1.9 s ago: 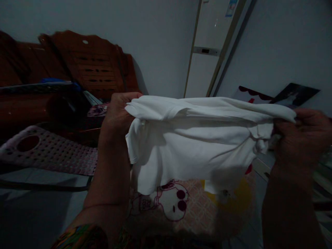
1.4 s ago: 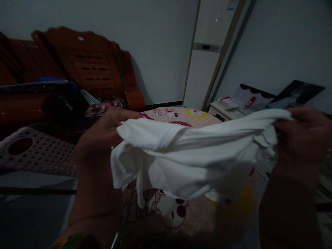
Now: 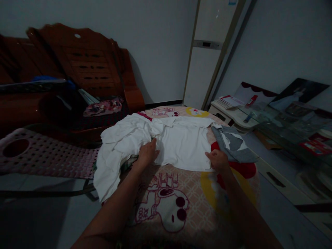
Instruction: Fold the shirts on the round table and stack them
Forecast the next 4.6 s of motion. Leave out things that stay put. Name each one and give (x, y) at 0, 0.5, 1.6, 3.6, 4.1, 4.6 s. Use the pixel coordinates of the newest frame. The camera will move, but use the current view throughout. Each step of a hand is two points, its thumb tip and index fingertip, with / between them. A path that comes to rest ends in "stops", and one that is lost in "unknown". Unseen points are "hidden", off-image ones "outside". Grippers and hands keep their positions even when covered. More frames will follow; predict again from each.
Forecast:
white T-shirt: (184, 142) (189, 143) (190, 142) (189, 143) (188, 149) (190, 157)
left hand: (158, 151)/(156, 141) (154, 145)/(155, 143) (159, 138)/(159, 134) (147, 148)/(147, 149) (135, 158)/(138, 157) (128, 175)/(131, 175)
right hand: (206, 153)/(211, 158) (239, 151)/(238, 149) (242, 158)/(240, 155) unknown

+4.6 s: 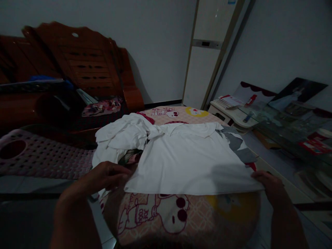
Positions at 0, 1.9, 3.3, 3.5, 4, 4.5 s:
white T-shirt: (190, 157) (189, 150) (188, 150) (188, 151) (189, 151) (192, 150)
left hand: (128, 176)/(131, 176) (169, 122)/(169, 112) (154, 148)/(155, 138) (153, 150)/(153, 140) (153, 151)/(153, 141) (170, 158)/(173, 154)

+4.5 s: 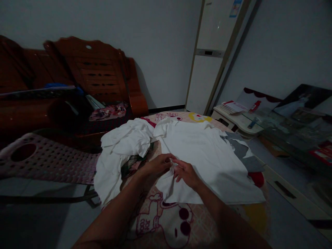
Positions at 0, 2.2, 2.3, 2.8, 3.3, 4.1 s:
white T-shirt: (196, 157) (206, 158) stops
left hand: (173, 164)/(176, 161) (180, 115)/(180, 114) (180, 115)/(181, 114) (181, 134)/(183, 126) (187, 146)/(185, 137) (173, 144)/(172, 135)
right hand: (174, 167)/(171, 160) (196, 182)/(188, 176) (197, 182)/(189, 176) (193, 184)/(187, 175) (191, 188)/(185, 177) (174, 208)/(174, 200)

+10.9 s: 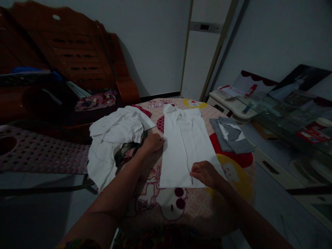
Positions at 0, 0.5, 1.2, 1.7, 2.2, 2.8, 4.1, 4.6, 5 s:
left hand: (164, 140)/(160, 145) (169, 170)/(162, 170) (163, 168)/(156, 181) (173, 176)/(171, 175) (187, 174)/(188, 172) (191, 136)/(193, 129) (195, 142)/(194, 133) (188, 172)/(181, 168) (176, 190)/(176, 191)
right hand: (191, 173)/(192, 176) (187, 177)/(190, 180) (184, 179)/(187, 184) (195, 170)/(199, 175) (201, 174)/(200, 177) (196, 175)/(197, 178) (201, 142)/(199, 141) (206, 183)/(199, 175) (207, 186)/(196, 180)

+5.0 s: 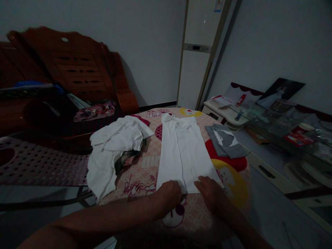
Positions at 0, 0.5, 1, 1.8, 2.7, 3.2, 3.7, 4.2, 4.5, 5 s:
white T-shirt: (184, 151) (183, 143) (183, 137) (181, 156) (185, 162) stops
left hand: (175, 197)/(175, 198) (170, 162)/(174, 162) (171, 159)/(175, 154) (164, 179)/(171, 180) (153, 144)/(155, 133) (162, 138)/(165, 132) unknown
right hand: (205, 191)/(195, 185) (204, 163)/(199, 163) (195, 155)/(190, 152) (197, 184)/(194, 185) (214, 142)/(214, 140) (206, 139)/(204, 134) (200, 131)/(198, 131) (204, 135)/(198, 134) (205, 128)/(203, 129) (201, 128)/(201, 130)

